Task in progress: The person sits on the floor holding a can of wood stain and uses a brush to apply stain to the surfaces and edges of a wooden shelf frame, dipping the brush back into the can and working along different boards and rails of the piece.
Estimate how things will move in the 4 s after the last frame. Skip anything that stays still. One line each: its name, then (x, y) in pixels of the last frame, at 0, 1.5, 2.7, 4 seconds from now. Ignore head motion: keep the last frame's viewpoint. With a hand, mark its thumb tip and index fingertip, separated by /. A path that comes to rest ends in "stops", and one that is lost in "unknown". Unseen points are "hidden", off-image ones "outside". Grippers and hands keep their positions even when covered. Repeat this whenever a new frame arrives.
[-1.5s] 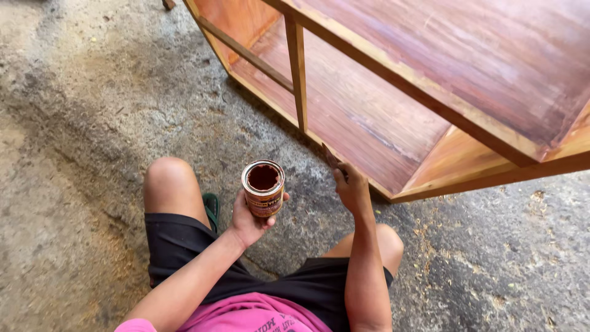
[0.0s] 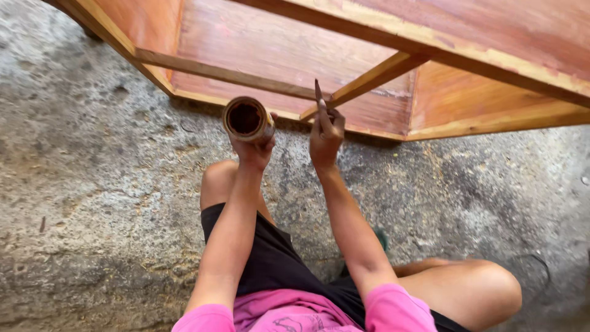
open yellow-labelled can of wood stain: (248, 121) (245, 114) (242, 145) (242, 148)
small knife with dark handle: (321, 104) (325, 120) (337, 140) (333, 131)
left hand: (232, 111)/(257, 104) (225, 107)/(258, 93) (229, 133)/(258, 121) (228, 136)/(258, 124)
right hand: (316, 111)/(321, 94) (323, 133)/(325, 118) (337, 137)/(339, 125) (333, 129)/(335, 116)

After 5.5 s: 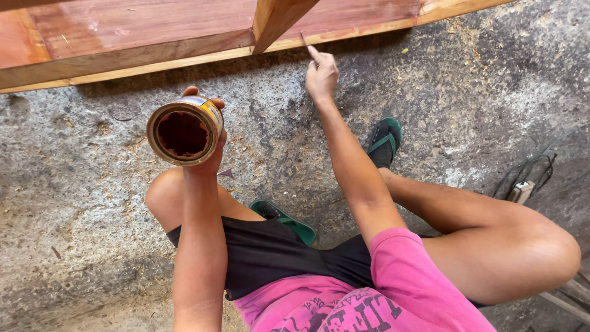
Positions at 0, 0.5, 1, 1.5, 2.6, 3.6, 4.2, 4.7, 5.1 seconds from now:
open yellow-labelled can of wood stain: (185, 130) (185, 133) (188, 134) (186, 133) (184, 141) (184, 143) (185, 141) (182, 128) (180, 104)
small knife with dark handle: (310, 51) (334, 36) (342, 37) (291, 55) (288, 59) (283, 57) (285, 55) (292, 90) (287, 129)
left hand: (159, 123)/(193, 88) (156, 126)/(192, 94) (158, 127)/(196, 93) (157, 124)/(192, 91) (154, 137)/(192, 100) (155, 136)/(192, 103) (155, 135)/(193, 102) (154, 124)/(186, 86) (154, 104)/(173, 72)
right hand: (316, 49)/(312, 28) (333, 35)/(331, 10) (339, 36)/(338, 12) (294, 53)/(286, 33) (288, 53)/(281, 32) (284, 56)/(270, 36) (285, 59)/(278, 40) (290, 95)/(286, 88) (290, 136)/(291, 135)

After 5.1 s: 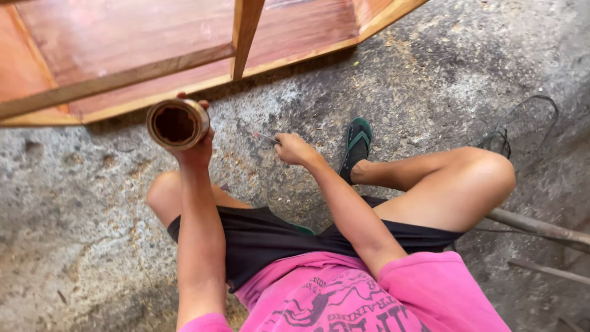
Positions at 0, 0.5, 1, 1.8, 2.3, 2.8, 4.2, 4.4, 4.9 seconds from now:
open yellow-labelled can of wood stain: (178, 124) (173, 121) (170, 122) (207, 142) (215, 136) (219, 136) (273, 112) (324, 66) (390, 50)
small knife with dark handle: (271, 140) (338, 148) (364, 131) outside outside outside (464, 34) outside outside
left hand: (157, 125)/(171, 99) (152, 120)/(172, 96) (162, 124)/(171, 107) (187, 148)/(207, 127) (195, 137)/(214, 121) (196, 136)/(217, 120) (262, 91)/(292, 80) (305, 36)/(349, 31) (365, 10)/(400, 20)
right hand: (275, 145)/(275, 145) (339, 159)/(340, 145) (366, 143)/(367, 122) outside outside outside (461, 54)/(470, 39) outside outside

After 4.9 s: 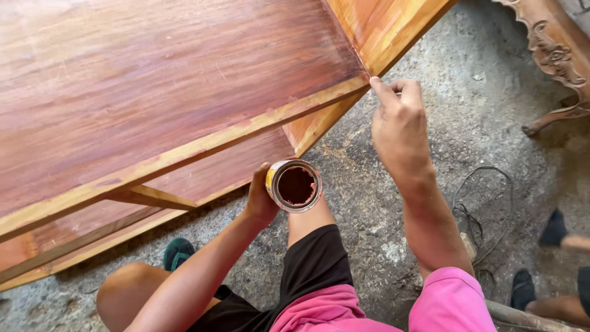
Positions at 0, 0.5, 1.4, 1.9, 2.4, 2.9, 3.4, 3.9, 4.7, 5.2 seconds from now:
open yellow-labelled can of wood stain: (293, 184) (300, 191) (292, 187) (286, 184) (268, 166) (269, 186) (271, 197) (264, 195) (267, 168) (259, 184)
small knife with dark handle: (370, 77) (367, 61) (361, 66) (358, 62) (348, 149) (318, 183) (295, 192) (327, 196) (426, 106) (367, 118)
left hand: (266, 163)/(296, 163) (271, 167)/(299, 165) (260, 161)/(290, 158) (256, 163)/(285, 161) (236, 159)/(267, 164) (236, 172)/(264, 171) (240, 178)/(265, 173) (234, 179)/(262, 174) (243, 154)/(270, 155) (240, 174)/(270, 175)
right hand: (382, 102)/(375, 77) (375, 87)/(372, 67) (368, 90)/(363, 73) (362, 83)/(356, 66) (366, 158)/(358, 143) (333, 195)/(327, 182) (310, 205)/(307, 192) (342, 207)/(339, 187) (421, 117)/(424, 108) (363, 129)/(369, 119)

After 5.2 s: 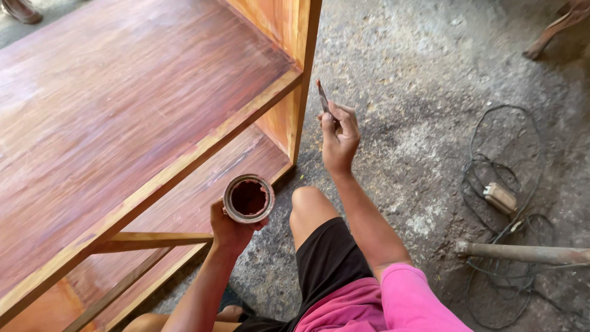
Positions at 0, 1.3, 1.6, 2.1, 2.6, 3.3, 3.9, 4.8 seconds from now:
open yellow-labelled can of wood stain: (248, 199) (244, 240) (246, 239) (250, 242) (251, 243) (250, 247) (247, 250) (245, 253)
small knife with dark handle: (325, 104) (313, 95) (314, 96) (308, 88) (308, 91) (311, 86) (306, 91) (307, 97)
left hand: (227, 196)/(255, 188) (218, 227)/(245, 212) (220, 226)/(247, 210) (224, 228)/(249, 213) (225, 230)/(250, 216) (222, 233)/(247, 218) (220, 236)/(246, 221) (218, 238)/(244, 223)
right hand: (327, 116)/(328, 105) (313, 103)/(312, 94) (312, 102)/(310, 93) (309, 99)/(310, 89) (312, 99)/(309, 91) (316, 96)/(314, 87) (310, 98)/(308, 93) (308, 109)/(309, 98)

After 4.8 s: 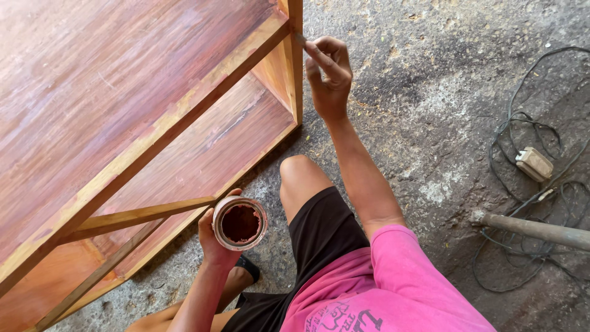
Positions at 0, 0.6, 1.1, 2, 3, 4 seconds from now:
small knife with dark handle: (305, 43) (308, 49) (301, 46) (314, 37) (301, 69) (263, 146)
right hand: (307, 58)/(307, 45) (305, 60)/(305, 46) (305, 58)/(302, 46) (319, 44)/(311, 39) (296, 83)/(305, 64) (265, 150)/(263, 130)

